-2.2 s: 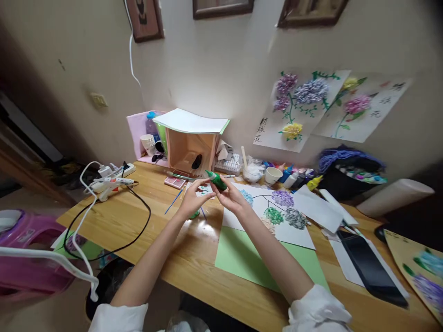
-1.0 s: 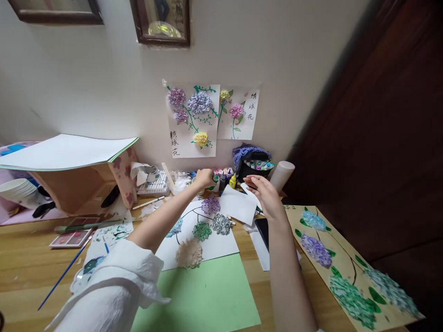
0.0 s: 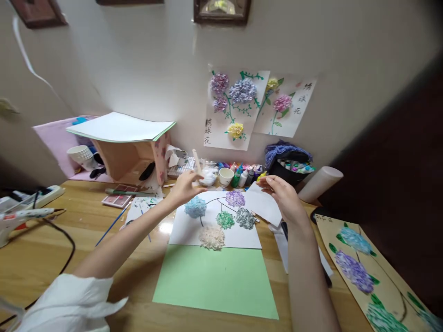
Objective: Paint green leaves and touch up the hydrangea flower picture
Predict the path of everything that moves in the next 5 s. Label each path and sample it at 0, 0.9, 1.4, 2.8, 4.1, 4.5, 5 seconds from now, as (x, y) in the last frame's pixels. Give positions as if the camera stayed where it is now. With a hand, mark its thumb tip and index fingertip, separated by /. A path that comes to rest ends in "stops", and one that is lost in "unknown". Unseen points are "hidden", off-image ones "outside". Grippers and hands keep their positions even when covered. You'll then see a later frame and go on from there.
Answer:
flower-shaped paint palette: (129, 232) (129, 232) (125, 241) (186, 217) (189, 220) stops
thin blue paintbrush: (147, 231) (140, 221) (146, 214) (208, 215) (200, 218) stops
left hand: (204, 187)/(202, 179) (121, 235)/(115, 241) (121, 236)/(117, 241) (182, 213)/(181, 210) (185, 215)/(186, 215) stops
right hand: (265, 176)/(261, 181) (149, 234)/(151, 227) (157, 227)/(156, 223) (220, 216)/(212, 219) (204, 217)/(200, 224) stops

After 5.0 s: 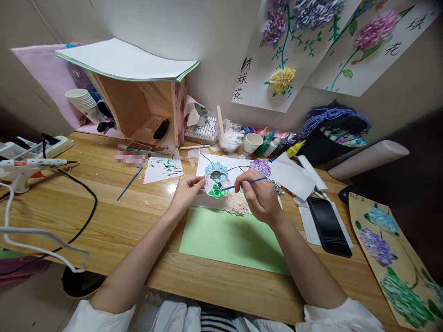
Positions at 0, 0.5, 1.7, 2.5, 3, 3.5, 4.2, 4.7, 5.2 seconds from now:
flower-shaped paint palette: (217, 184) (217, 185) (192, 175) stops
thin blue paintbrush: (244, 184) (243, 184) (230, 189) (228, 188) (228, 188) (231, 190) (231, 189) (234, 188) (239, 184)
left hand: (211, 180)/(208, 179) (212, 180)/(209, 179) (183, 172)/(184, 171) stops
right hand: (242, 182)/(235, 191) (241, 183)/(234, 191) (229, 191)/(222, 189) (229, 191)/(221, 188) (229, 190)/(222, 188) (231, 191)/(224, 191) (231, 190)/(225, 192) (235, 188)/(228, 191) (239, 183)/(233, 187)

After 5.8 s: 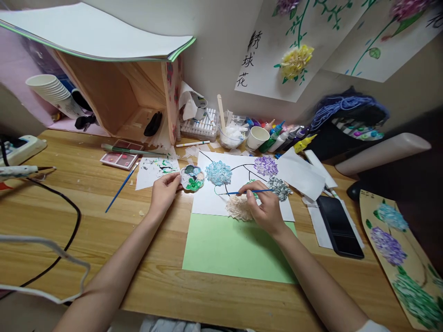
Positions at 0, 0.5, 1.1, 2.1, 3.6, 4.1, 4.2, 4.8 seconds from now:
thin blue paintbrush: (247, 192) (251, 190) (231, 201) (239, 195) stops
right hand: (248, 191)/(239, 196) (250, 192)/(240, 192) (232, 205)/(219, 200) (241, 199)/(229, 196) (244, 198)/(236, 201) stops

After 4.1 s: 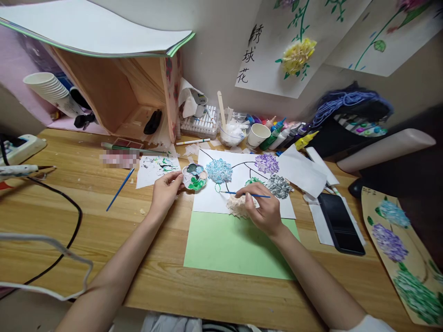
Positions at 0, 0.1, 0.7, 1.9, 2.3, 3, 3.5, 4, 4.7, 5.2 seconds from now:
flower-shaped paint palette: (195, 178) (195, 178) (195, 178) (194, 179) (199, 186) (200, 190) stops
thin blue paintbrush: (244, 195) (244, 194) (243, 194) (273, 157) (246, 181) (227, 187) (223, 189) (245, 187) (242, 188) (241, 188)
left hand: (186, 175)/(184, 173) (186, 175)/(184, 173) (187, 174)/(185, 173) (186, 176)/(184, 176) (190, 180)/(189, 180) (194, 185)/(193, 183) stops
right hand: (246, 195)/(237, 197) (246, 194)/(237, 197) (245, 195)/(236, 198) (278, 158)/(258, 162) (242, 182)/(237, 183) (225, 185)/(218, 192) (220, 190)/(214, 196) (241, 185)/(233, 189) (238, 187)/(230, 189) (237, 188)/(229, 190)

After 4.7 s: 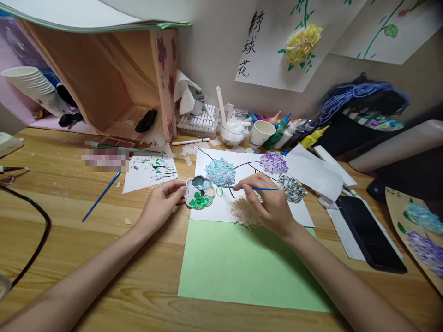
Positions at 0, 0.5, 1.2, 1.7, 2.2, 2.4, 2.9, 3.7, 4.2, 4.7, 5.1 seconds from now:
thin blue paintbrush: (250, 188) (248, 189) (248, 191) (250, 190) (251, 191) (253, 190) (244, 202) (258, 184) (257, 185) stops
right hand: (245, 187)/(235, 191) (243, 188)/(234, 192) (243, 190)/(234, 194) (246, 189)/(237, 196) (247, 188)/(239, 197) (249, 187)/(241, 196) (238, 202)/(227, 205) (258, 179)/(249, 192) (254, 181)/(246, 194) stops

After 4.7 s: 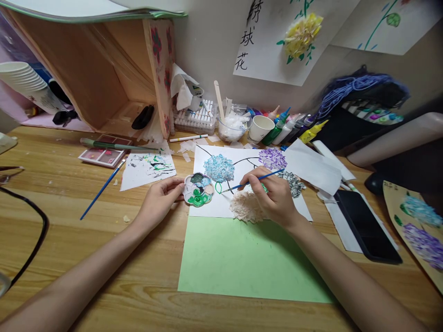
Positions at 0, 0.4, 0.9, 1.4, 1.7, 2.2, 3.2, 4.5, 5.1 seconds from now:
thin blue paintbrush: (253, 181) (252, 181) (254, 178) (255, 178) (284, 165) (408, 133) (247, 197) (257, 187) (253, 188)
right hand: (251, 177)/(242, 188) (251, 177)/(243, 188) (252, 175)/(243, 185) (254, 176)/(243, 183) (285, 164)/(267, 162) (406, 118)/(376, 129) (238, 197)/(228, 207) (250, 185)/(242, 191) (247, 186)/(240, 191)

